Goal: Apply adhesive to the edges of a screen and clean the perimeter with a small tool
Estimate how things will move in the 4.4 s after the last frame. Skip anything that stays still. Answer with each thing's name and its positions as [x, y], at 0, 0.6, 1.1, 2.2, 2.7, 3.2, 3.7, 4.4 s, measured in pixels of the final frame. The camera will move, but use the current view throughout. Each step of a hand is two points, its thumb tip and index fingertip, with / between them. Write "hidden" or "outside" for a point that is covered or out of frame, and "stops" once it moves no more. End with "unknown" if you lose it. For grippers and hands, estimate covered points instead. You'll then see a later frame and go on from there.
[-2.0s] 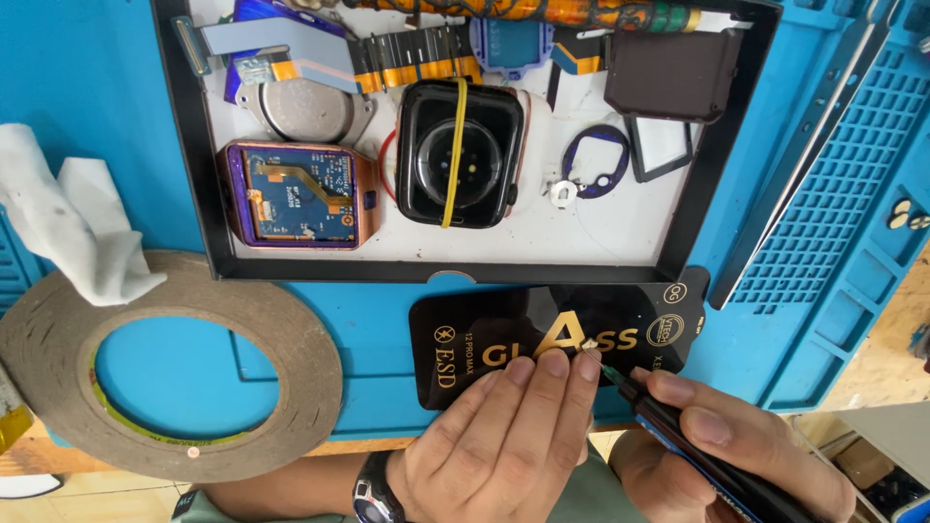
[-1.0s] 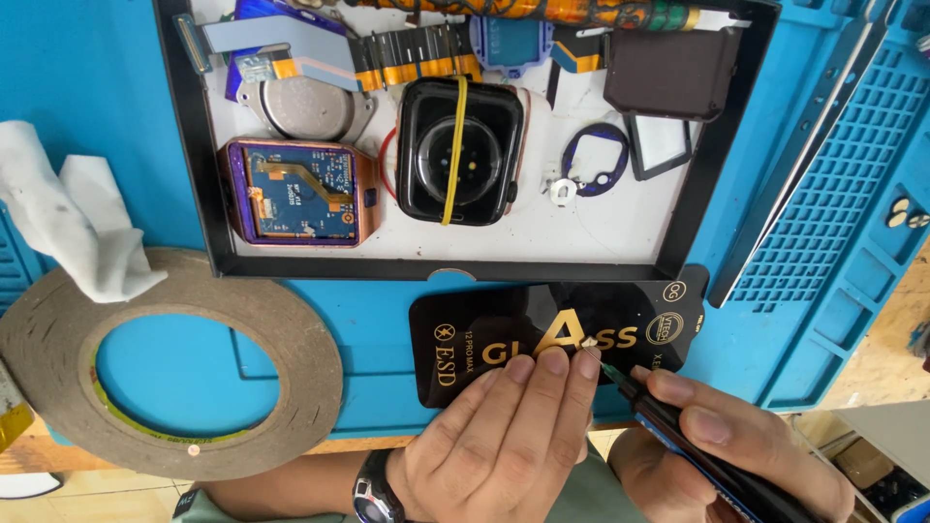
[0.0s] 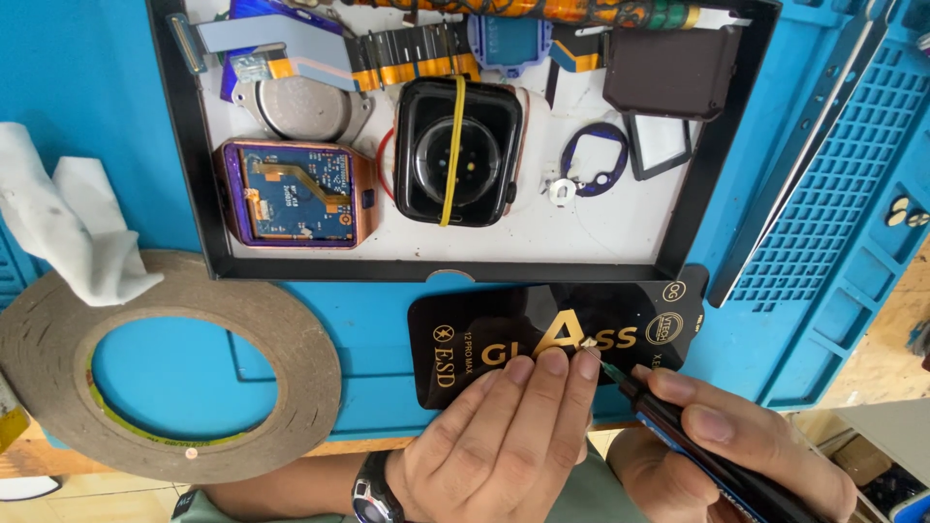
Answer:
right hand: [667, 400]/[724, 410] [684, 460]/[688, 406] [631, 422]/[695, 396] [710, 470]/[699, 412] [721, 468]/[686, 412] [698, 454]/[704, 413] [653, 446]/[702, 400] [684, 465]/[698, 410]

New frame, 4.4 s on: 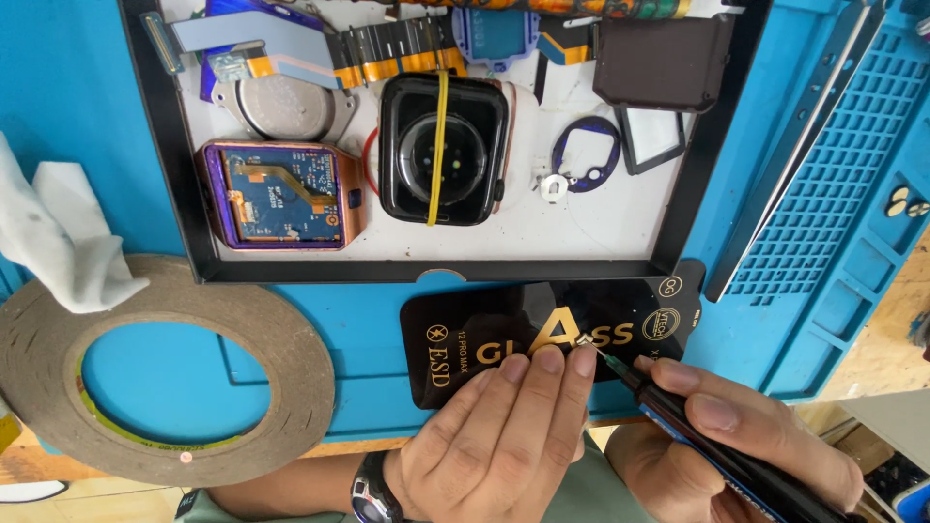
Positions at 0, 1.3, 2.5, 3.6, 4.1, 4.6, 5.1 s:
black adhesive syringe: [724, 458] [721, 459] [721, 460] [768, 483] [742, 477] [734, 472] [734, 472]
tiny metallic component: [584, 340] [581, 341] [580, 343] [577, 353] [573, 351] stops
left hand: [582, 401]/[591, 357] [581, 406]/[590, 359] [577, 421]/[590, 361] [565, 415]/[582, 373] [557, 437]/[576, 369] [550, 420]/[568, 369] [547, 423]/[571, 367]
right hand: [677, 461]/[692, 406] [686, 455]/[686, 410] [651, 451]/[675, 407] [748, 426]/[719, 425] [701, 415]/[700, 414] [705, 416]/[695, 419] [700, 401]/[686, 415]

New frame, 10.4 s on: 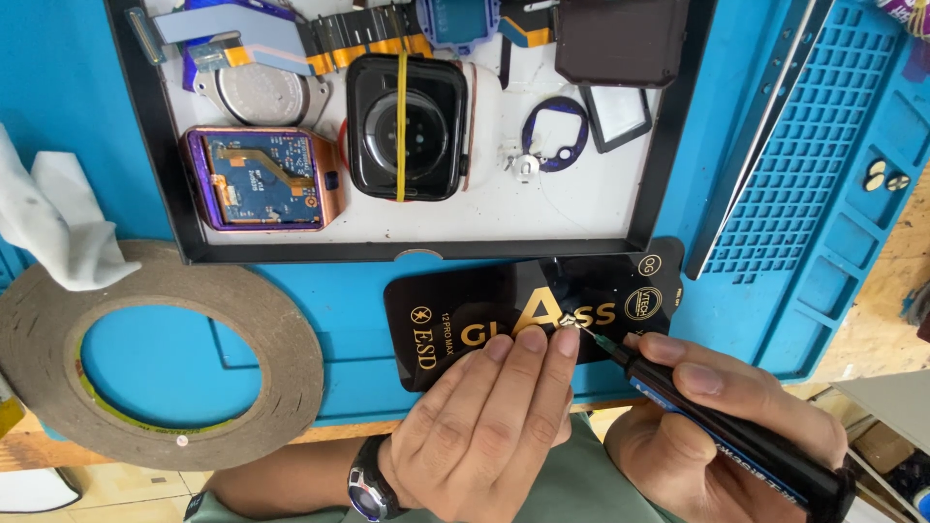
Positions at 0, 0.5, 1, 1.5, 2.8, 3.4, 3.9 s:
black adhesive syringe: [741, 433] [767, 443] [848, 432] outside [850, 277] [833, 275] [833, 275]
metal tweezers: [757, 138] [757, 138] [757, 138] [757, 138] [757, 138] [805, 83] hidden
black tempered glass protector sheet: [535, 314] [535, 314] [535, 314] [535, 314] [526, 323] [531, 342] [563, 372]
tiny metallic component: [567, 320] [567, 321] [564, 308] [540, 308] stops
left hand: [550, 385]/[572, 337] [562, 382]/[578, 337] [626, 448]/[626, 389] outside outside/[545, 489] outside outside
right hand: [704, 367]/[693, 387] [762, 379]/[726, 396] [864, 429]/outside outside [838, 352]/outside [803, 312]/[825, 327] outside

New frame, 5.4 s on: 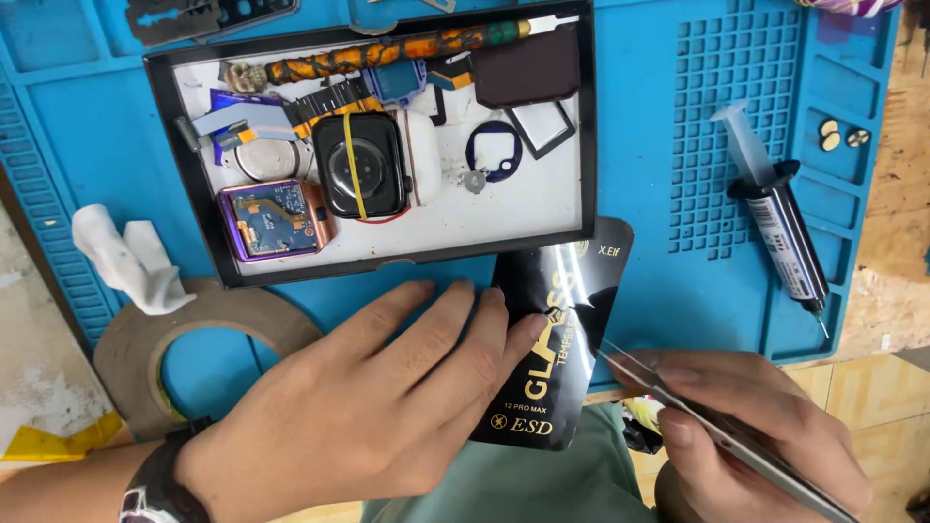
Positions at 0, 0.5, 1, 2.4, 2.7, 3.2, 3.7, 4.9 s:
metal tweezers: [719, 433] [671, 409] [658, 409] [631, 389] [633, 388] stops
black tempered glass protector sheet: [555, 334] [545, 319] [537, 315] [519, 307] stops
left hand: [498, 388]/[532, 316] [488, 372]/[535, 301] [484, 369]/[527, 302] [478, 359]/[485, 313] [474, 355]/[488, 308] [487, 352]/[489, 308] [479, 346]/[484, 303] [478, 343]/[485, 300]
right hand: [687, 405]/[681, 369] [620, 377]/[612, 339] [597, 386]/[588, 339] [584, 363]/[575, 332] [587, 366]/[574, 332] [585, 367]/[572, 331] [586, 361]/[573, 331] [590, 355]/[580, 327]

